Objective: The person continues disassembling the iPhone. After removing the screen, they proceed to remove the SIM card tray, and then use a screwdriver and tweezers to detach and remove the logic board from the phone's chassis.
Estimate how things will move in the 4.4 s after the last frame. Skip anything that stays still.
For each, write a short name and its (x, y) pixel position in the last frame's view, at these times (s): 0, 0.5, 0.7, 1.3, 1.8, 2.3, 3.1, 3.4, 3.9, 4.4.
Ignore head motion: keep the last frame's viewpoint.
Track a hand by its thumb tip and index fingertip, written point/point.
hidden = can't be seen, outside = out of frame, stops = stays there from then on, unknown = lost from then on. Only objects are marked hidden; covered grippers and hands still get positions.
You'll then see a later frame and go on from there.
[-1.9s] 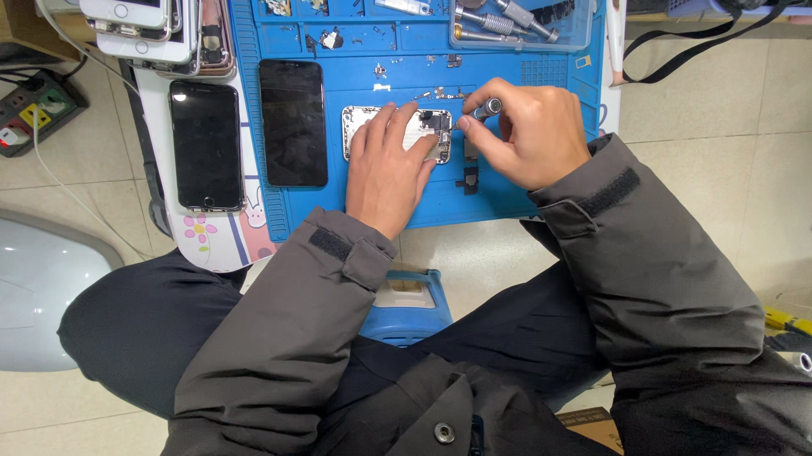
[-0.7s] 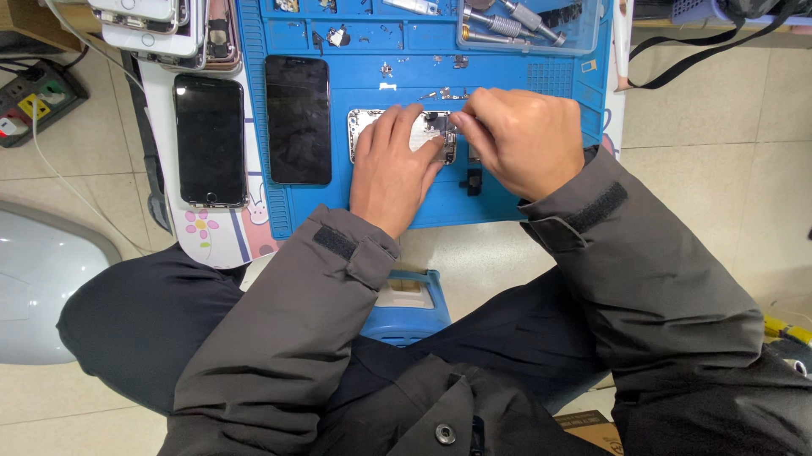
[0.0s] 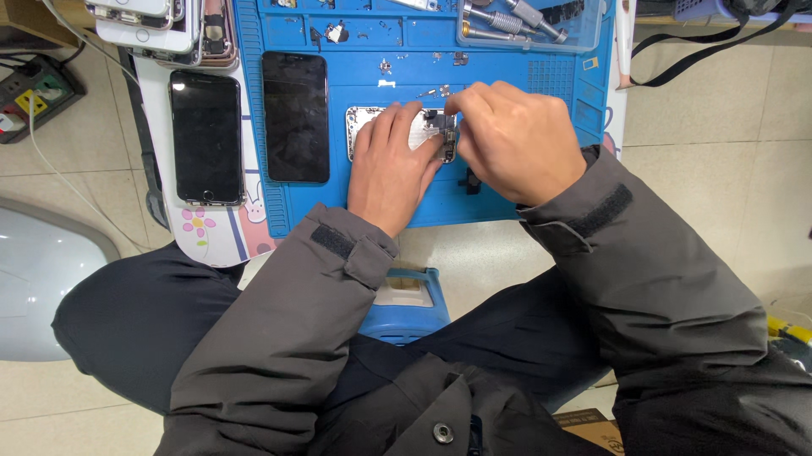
blue precision screwdriver: hidden (471, 117) (472, 119) (470, 123) (472, 124) (477, 125) (513, 113) (513, 112) (531, 102) outside
left hand: (438, 156)/(438, 135) (437, 161)/(438, 137) (437, 161)/(438, 137) (437, 160)/(438, 137) (437, 160)/(439, 135) (437, 160)/(439, 137) (444, 141)/(442, 130) (450, 141)/(447, 134) (450, 141)/(447, 136) (454, 150)/(451, 147)
right hand: (466, 119)/(455, 107) (455, 115)/(460, 100) (464, 116)/(460, 101) (466, 119)/(464, 111) (465, 124)/(467, 115) (481, 127)/(471, 124) (487, 112)/(510, 98) (485, 113)/(510, 95) (505, 94)/(530, 85) outside

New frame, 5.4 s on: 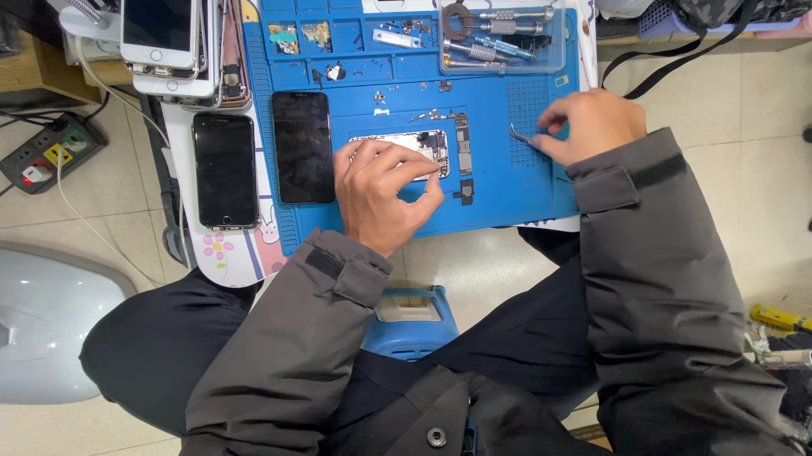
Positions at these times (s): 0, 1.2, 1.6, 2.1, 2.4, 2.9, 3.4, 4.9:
curved metal tweezers: (528, 139) (539, 133) (502, 194) (493, 199) (490, 198) (501, 181) (463, 204) (462, 205)
left hand: (433, 169)/(438, 171) (429, 183)/(433, 182) (429, 185)/(431, 185) (430, 186)/(432, 186) (431, 186)/(432, 186) (418, 182)/(418, 171) (406, 185)/(407, 182) (406, 184)/(407, 182)
right hand: (544, 135)/(546, 126) (503, 137)/(503, 129) (471, 185)/(468, 193) (465, 186)/(458, 198) (465, 189)/(458, 199) (473, 173)/(470, 178) (453, 202)/(447, 195) (450, 202)/(445, 195)

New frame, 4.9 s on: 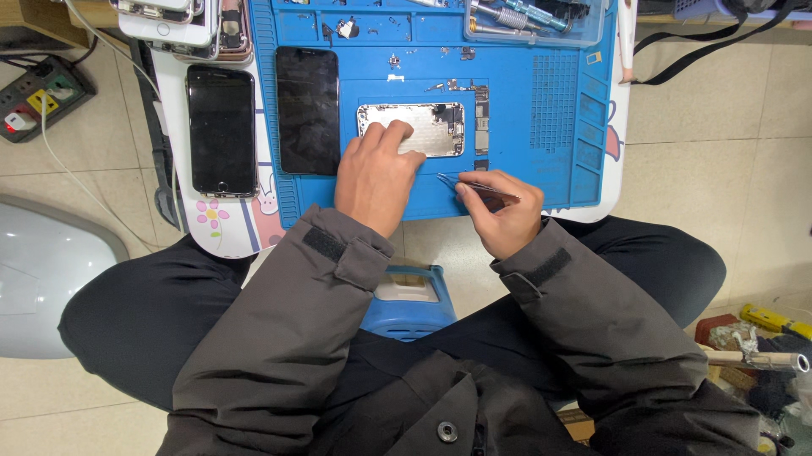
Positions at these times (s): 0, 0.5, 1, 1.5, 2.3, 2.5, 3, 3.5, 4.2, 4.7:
blue precision screwdriver: (538, 15) (538, 15) (538, 15) (541, 11) (560, 71) (556, 77) (501, 111) (497, 114) (485, 111) (486, 115)
curved metal tweezers: (480, 189) (552, 130) (553, 103) (552, 81) stops
left hand: (417, 160)/(419, 158) (420, 164)/(417, 157) (441, 166)/(441, 143) (465, 174)/(450, 129) (466, 176)/(449, 131) (465, 176)/(450, 130) (466, 171)/(451, 138) (464, 170)/(449, 138) stops
right hand: (463, 183)/(459, 176) (537, 119)/(528, 112) (572, 110)/(541, 101) (552, 15)/(558, 6) (548, 73)/(559, 60) (530, 81)/(543, 76) (478, 114)/(484, 115) (474, 116)/(481, 117) (470, 109)/(466, 99) (464, 121)/(467, 95)

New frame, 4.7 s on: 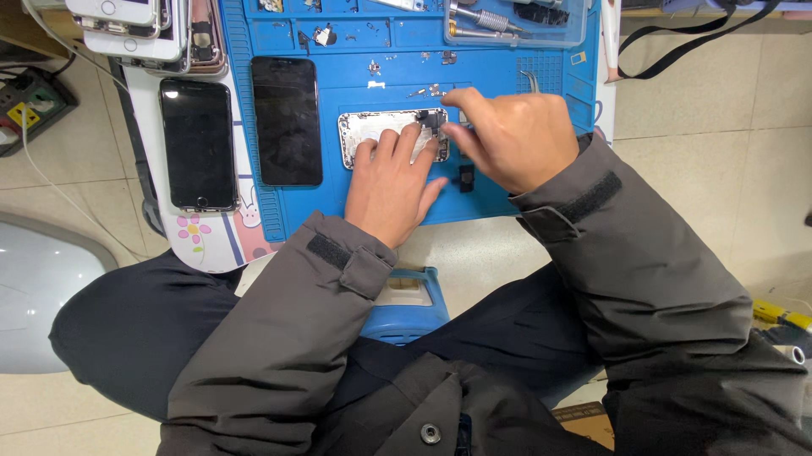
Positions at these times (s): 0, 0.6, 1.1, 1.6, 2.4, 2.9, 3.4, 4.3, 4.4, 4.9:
right hand: (447, 127)/(449, 101) (452, 131)/(445, 113) (441, 121)/(458, 113) (455, 132)/(458, 113) (464, 143)/(453, 128) (452, 146)/(442, 116) (462, 141)/(449, 123) (465, 142)/(459, 130) (465, 141)/(459, 129) (459, 145)/(459, 128)

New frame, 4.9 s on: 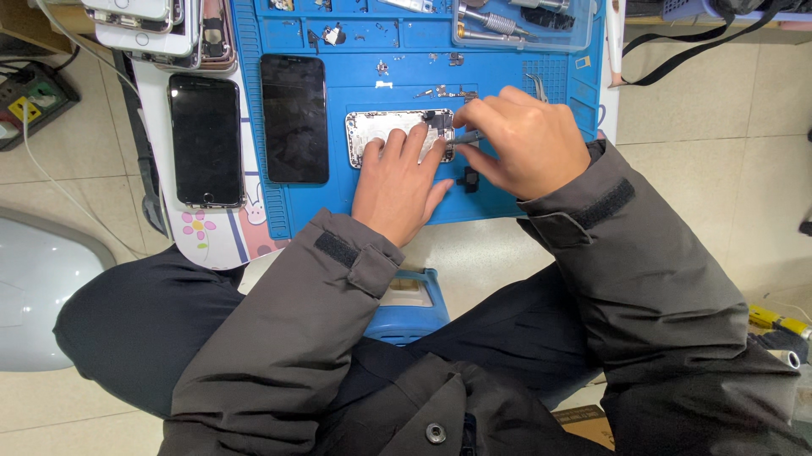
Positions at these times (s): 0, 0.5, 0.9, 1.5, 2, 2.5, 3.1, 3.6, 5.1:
blue precision screwdriver: (469, 137) (474, 130) (474, 129) (472, 130) (473, 134) (474, 135) (471, 135) (472, 136) (552, 25)
right hand: (464, 145)/(465, 128) (463, 134)/(468, 123) (462, 131)/(466, 119) (467, 129)/(462, 118) (454, 138)/(466, 118) (471, 132)/(467, 131) (471, 136)/(466, 129) (463, 131)/(464, 122) (533, 26)/(545, 3)

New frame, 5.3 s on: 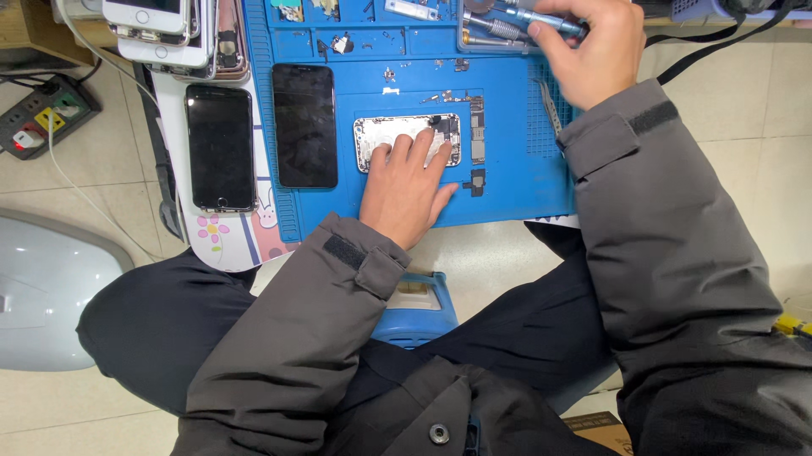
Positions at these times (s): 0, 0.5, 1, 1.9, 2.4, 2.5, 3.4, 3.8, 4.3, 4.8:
blue precision screwdriver: (543, 20) (519, 20) (534, 30) stops
curved metal tweezers: (551, 109) (551, 109) (551, 109) (528, 165) (513, 153) stops
right hand: (533, 22)/(542, 1) (535, 24)/(534, 12) (538, 119)/(558, 108) (487, 158)/(488, 152) (480, 143)/(474, 140) stops

